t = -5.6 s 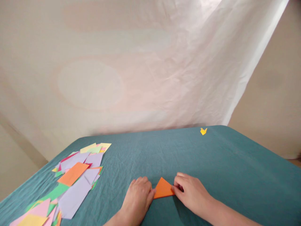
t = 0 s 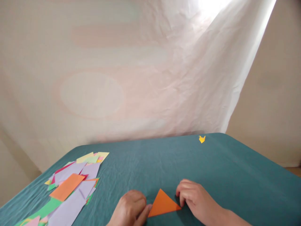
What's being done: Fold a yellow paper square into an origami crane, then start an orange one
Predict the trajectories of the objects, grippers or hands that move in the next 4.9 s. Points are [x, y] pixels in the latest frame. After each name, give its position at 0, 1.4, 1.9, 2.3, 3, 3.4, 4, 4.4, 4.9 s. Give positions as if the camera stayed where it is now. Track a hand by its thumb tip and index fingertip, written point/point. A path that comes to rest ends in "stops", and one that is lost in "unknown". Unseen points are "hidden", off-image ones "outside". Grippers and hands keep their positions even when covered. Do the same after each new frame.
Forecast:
left hand: [150, 204]/[148, 212] [152, 207]/[158, 208] [154, 210]/[155, 215] [154, 208]/[152, 212] [152, 204]/[152, 211] stops
right hand: [182, 193]/[181, 207] [173, 202]/[171, 205] [175, 204]/[175, 209] [173, 201]/[176, 205] [175, 200]/[178, 204] stops

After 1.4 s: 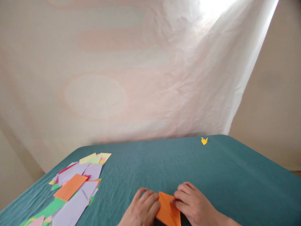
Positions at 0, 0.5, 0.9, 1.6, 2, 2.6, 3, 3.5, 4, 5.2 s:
orange origami paper: [168, 210] [166, 205] [165, 202] [165, 204] stops
left hand: [155, 209]/[161, 210] [157, 212]/[159, 217] [157, 210]/[155, 214] [155, 206]/[155, 213] [155, 205]/[154, 213] [156, 204]/[155, 212] [156, 206]/[155, 213] [156, 205]/[155, 213] [155, 204]/[155, 212] [156, 207]/[164, 204]
right hand: [176, 204]/[174, 207] [178, 206]/[178, 211] [176, 203]/[180, 207] stops

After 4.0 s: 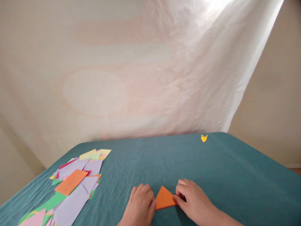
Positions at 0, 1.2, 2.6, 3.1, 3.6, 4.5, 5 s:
left hand: [154, 199]/[154, 206] [156, 201]/[163, 198] [149, 214]/[165, 214] [146, 213]/[158, 217] [148, 215]/[152, 220] [146, 204]/[153, 214] [156, 201]/[160, 201]
right hand: [179, 196]/[181, 201] [179, 196]/[180, 201] [177, 205]/[179, 213] [180, 200]/[183, 210] [182, 199]/[185, 211] [188, 190]/[185, 203] [177, 203]/[175, 203]

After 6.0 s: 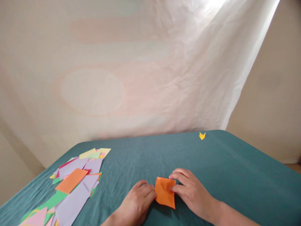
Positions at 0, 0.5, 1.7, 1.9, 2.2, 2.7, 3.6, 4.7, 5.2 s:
left hand: [152, 198]/[161, 202] [156, 193]/[155, 199] [154, 207]/[158, 203] [152, 206]/[155, 205] [151, 206]/[153, 207] [153, 198]/[161, 188] [156, 199]/[161, 202] [157, 186]/[155, 193] [156, 186]/[154, 193]
right hand: [176, 189]/[171, 193] [176, 188]/[173, 186] [174, 195]/[171, 198] [176, 192]/[174, 197] [178, 188]/[179, 196] [174, 194]/[172, 194] [176, 196]/[175, 201] [176, 185]/[179, 191] [177, 184]/[179, 191]

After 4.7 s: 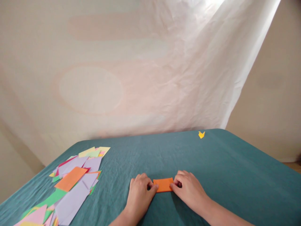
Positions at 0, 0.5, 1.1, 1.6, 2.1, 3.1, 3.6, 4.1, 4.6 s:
left hand: [155, 185]/[153, 191] [154, 184]/[152, 191] [154, 185]/[153, 192] [154, 184]/[152, 191] [154, 184]/[152, 191] [154, 184]/[152, 191] [154, 184]/[152, 190] [154, 184]/[152, 191] [159, 191]/[164, 195]
right hand: [174, 183]/[177, 189] [175, 182]/[177, 189] [175, 182]/[177, 189] [175, 183]/[178, 190] [175, 183]/[177, 189] [174, 183]/[178, 190] [175, 182]/[177, 189] [175, 182]/[177, 189] [172, 185]/[169, 188]

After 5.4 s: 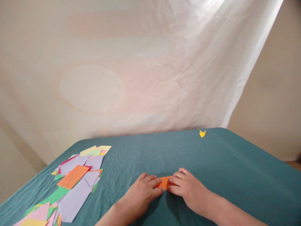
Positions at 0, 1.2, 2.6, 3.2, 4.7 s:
right hand: [173, 190]/[168, 193] [183, 180]/[178, 185] [176, 190]/[172, 194] [173, 182]/[177, 189] [175, 182]/[178, 188]

